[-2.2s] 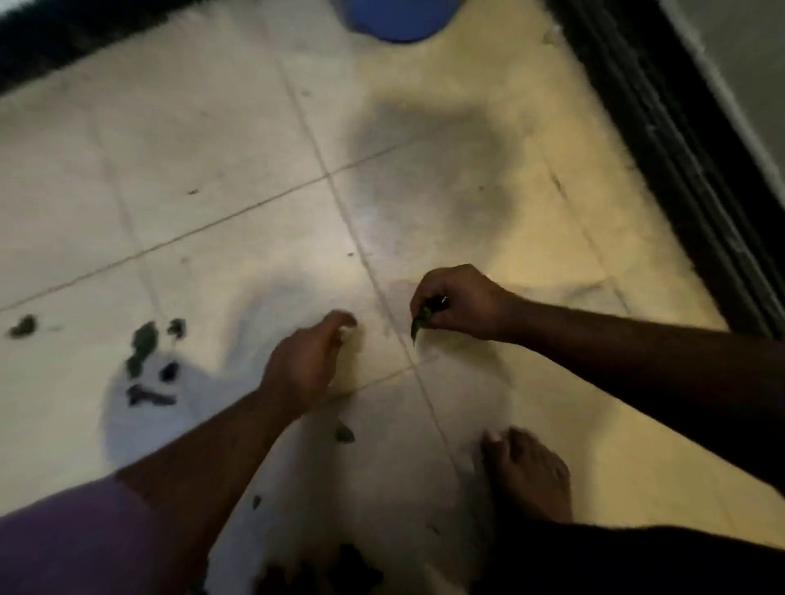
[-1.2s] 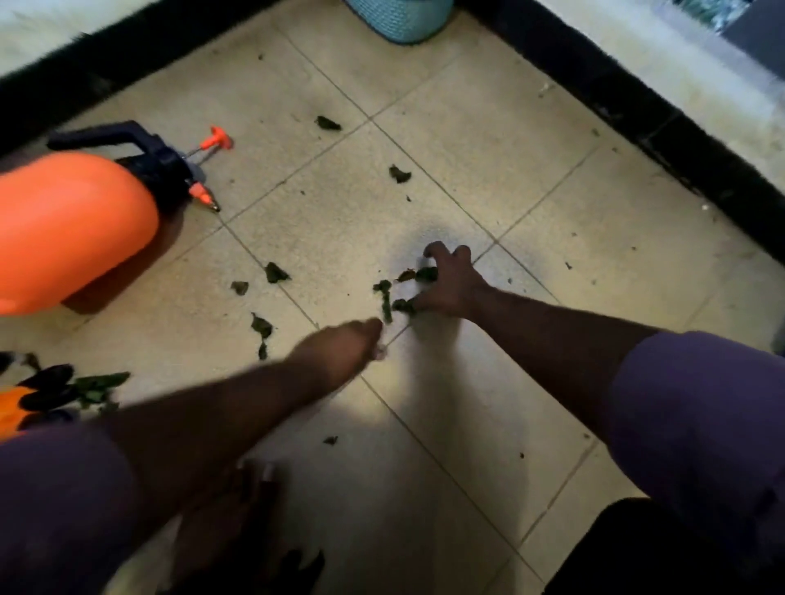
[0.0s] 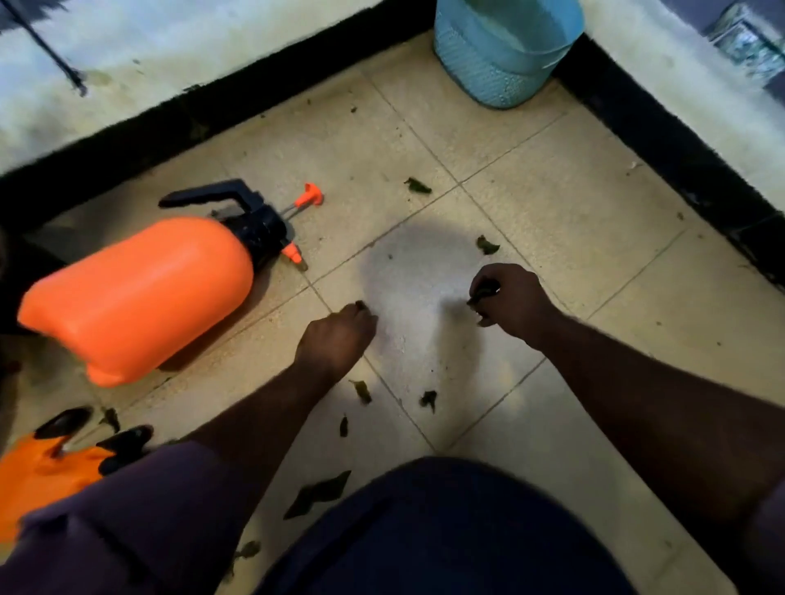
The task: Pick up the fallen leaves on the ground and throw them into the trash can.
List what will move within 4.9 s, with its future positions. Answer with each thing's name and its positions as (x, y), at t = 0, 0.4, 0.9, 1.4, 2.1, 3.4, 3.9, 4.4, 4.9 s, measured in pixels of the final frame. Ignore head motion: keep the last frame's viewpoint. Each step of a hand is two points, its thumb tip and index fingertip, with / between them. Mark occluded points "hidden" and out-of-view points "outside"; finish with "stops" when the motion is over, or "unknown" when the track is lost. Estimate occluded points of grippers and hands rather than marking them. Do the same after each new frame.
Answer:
handful of green leaves: (483, 291) (494, 243) (467, 228) (435, 303) (363, 414) hidden hidden (347, 426) (481, 336)
left hand: (374, 321)/(363, 321) (430, 207)/(420, 216) (434, 188)/(427, 186) (371, 377)/(368, 398) (279, 445)/(271, 462) (238, 523)/(209, 533) (293, 583)/outside (354, 464)/(350, 466) (350, 416)/(336, 417)
right hand: (484, 304)/(475, 298) (494, 248)/(488, 248) (468, 230)/(451, 209) (436, 300)/(435, 308) (365, 413)/(358, 418) (169, 504)/(158, 480) (258, 503)/(277, 492) (319, 417)/(343, 421) (464, 317)/(479, 326)

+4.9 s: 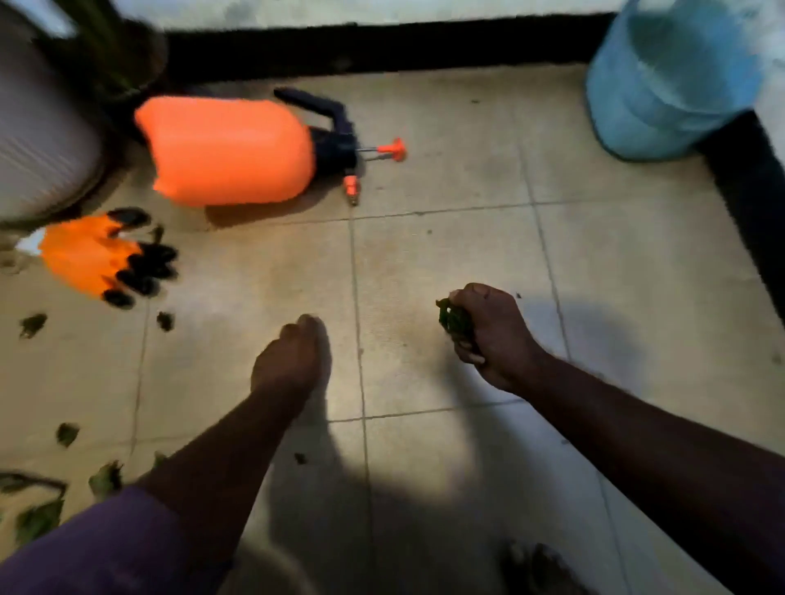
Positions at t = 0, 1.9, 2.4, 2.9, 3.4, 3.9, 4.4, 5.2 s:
handful of green leaves: hidden hidden hidden hidden hidden (59, 429) (97, 503) (200, 487)
left hand: (315, 335)/(306, 332) outside unknown
right hand: (450, 297)/(457, 310) outside unknown

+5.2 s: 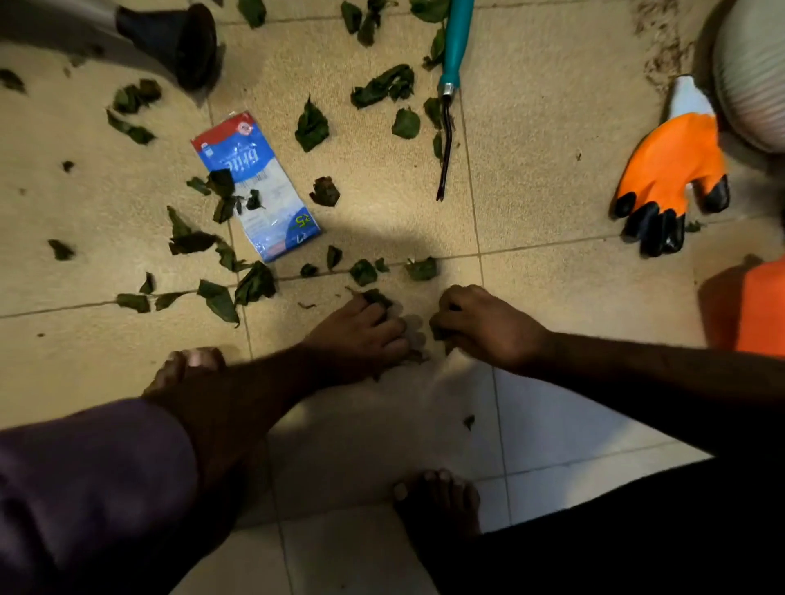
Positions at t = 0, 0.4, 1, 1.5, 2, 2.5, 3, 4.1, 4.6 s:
handful of green leaves: (377, 303) (379, 347) (390, 297) (316, 281) (238, 264) (208, 240) (142, 189) (245, 90) (294, 39)
handful of green leaves: (442, 331) hidden hidden hidden (362, 271) (326, 202) (299, 117) (408, 48) (358, 11)
left hand: (396, 340)/(397, 338) (399, 330)/(423, 317) (387, 302)/(373, 293) (333, 287)/(337, 259) (292, 284)/(260, 246) (231, 249)/(212, 218) (177, 199)/(169, 170) (259, 118)/(257, 109) (304, 79)/(300, 57)
right hand: (449, 340)/(441, 330) (478, 425)/(471, 426) (461, 362)/(457, 355) (429, 274)/(419, 276) (378, 295)/(376, 295) (332, 224)/(313, 206) (299, 160)/(283, 112) (398, 64)/(416, 83) (329, 33)/outside

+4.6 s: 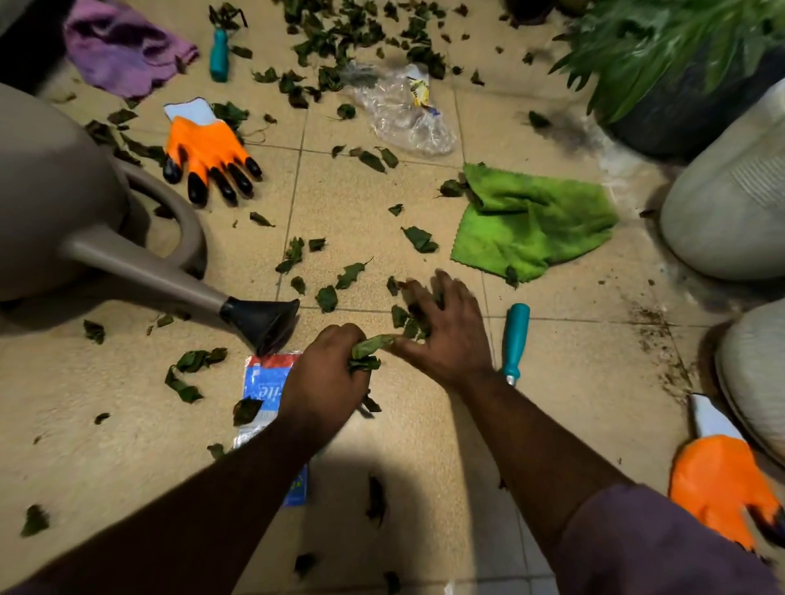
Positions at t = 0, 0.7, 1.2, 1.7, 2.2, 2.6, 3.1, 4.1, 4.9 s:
handful of green leaves: (367, 353) (258, 387) hidden hidden hidden hidden hidden hidden hidden
handful of green leaves: (416, 317) (371, 352) hidden hidden hidden hidden hidden hidden hidden
left hand: (361, 367)/(364, 354) (276, 400)/(274, 408) unknown
right hand: (390, 332)/(412, 279) (359, 348)/(362, 381) unknown

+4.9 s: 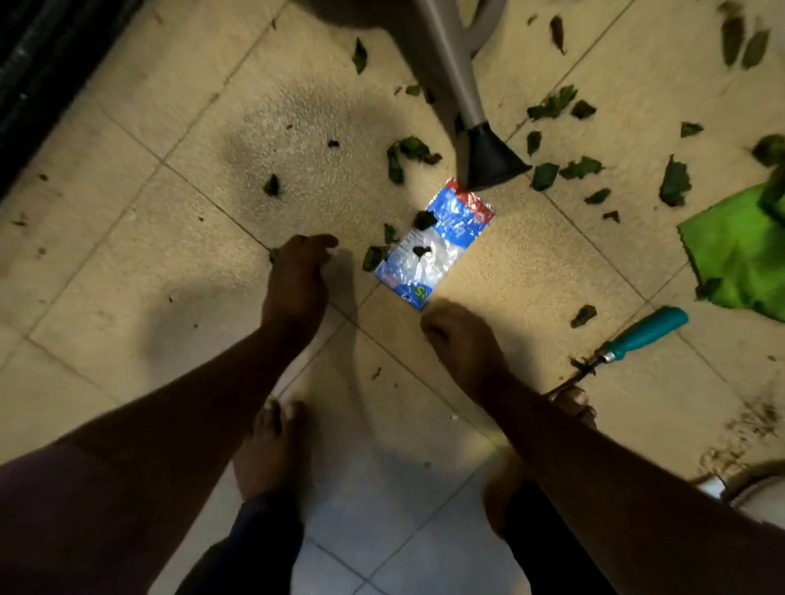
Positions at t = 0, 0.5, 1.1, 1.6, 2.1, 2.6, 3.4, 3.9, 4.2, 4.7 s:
blue plastic packet: (434, 243) (434, 243) (410, 242) (420, 303) stops
handful of green leaves: (374, 258) (384, 244) hidden hidden hidden hidden (603, 246) hidden hidden hidden
handful of green leaves: hidden hidden (451, 218) (403, 154) (419, 199) (597, 312) (762, 289) (701, 217) (669, 180) (585, 179)
left hand: (313, 265)/(329, 243) (408, 274)/(402, 208) (324, 190)/(311, 171) (242, 177)/(204, 153) (335, 241)/(338, 228) (477, 262)/(492, 254) (632, 224)/(626, 236) (539, 274)/(562, 249) (509, 288)/(522, 268) (528, 278)/(520, 265)
right hand: (431, 330)/(421, 328) (424, 247)/(414, 221) (436, 229)/(420, 210) (382, 173)/(400, 136) (404, 209)/(391, 197) (578, 325)/(580, 314) (739, 282)/(745, 270) (729, 244)/(738, 215) (670, 200)/(665, 167) (571, 205)/(582, 180)

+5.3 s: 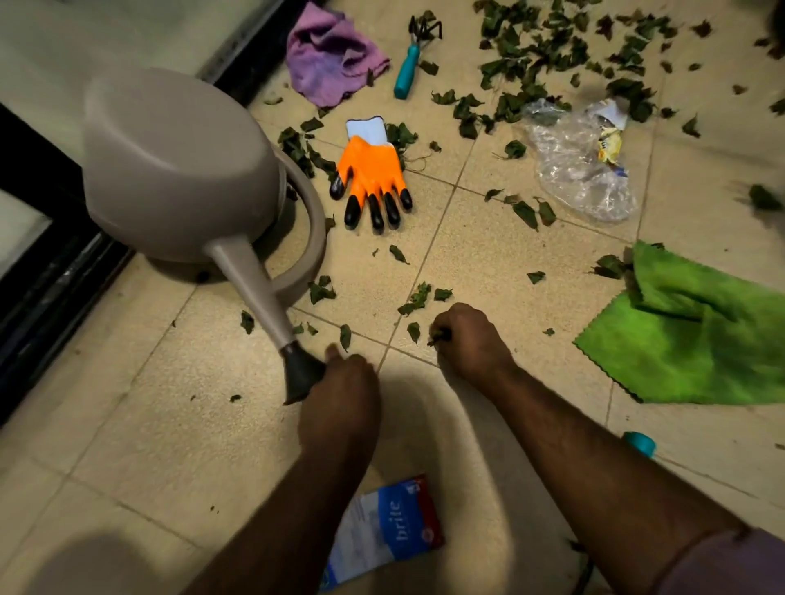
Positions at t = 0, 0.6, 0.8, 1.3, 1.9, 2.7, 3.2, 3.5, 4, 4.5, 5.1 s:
handful of green leaves: hidden hidden hidden hidden (307, 312) (321, 292) (325, 290) (331, 294) hidden hidden hidden
handful of green leaves: (439, 335) (402, 320) (379, 311) (322, 288) hidden hidden (363, 259) (383, 289) (558, 274) (624, 265) hidden
left hand: (367, 369)/(368, 369) (300, 317)/(307, 314) (261, 326)/(262, 313) (259, 323)/(258, 317) (299, 312)/(298, 307) (330, 279)/(330, 283) (332, 287)/(327, 287) (332, 284)/(340, 278) (454, 254)/(447, 280) (525, 200)/(506, 197) (541, 223)/(539, 217)
right hand: (443, 339)/(433, 340) (387, 326)/(405, 310) (398, 279)/(412, 282) (300, 300)/(333, 277) (372, 272)/(382, 268) (344, 248)/(328, 210) (369, 265)/(367, 261) (370, 305)/(388, 287) (546, 273)/(549, 267) (615, 257)/(620, 259) (602, 252)/(605, 246)

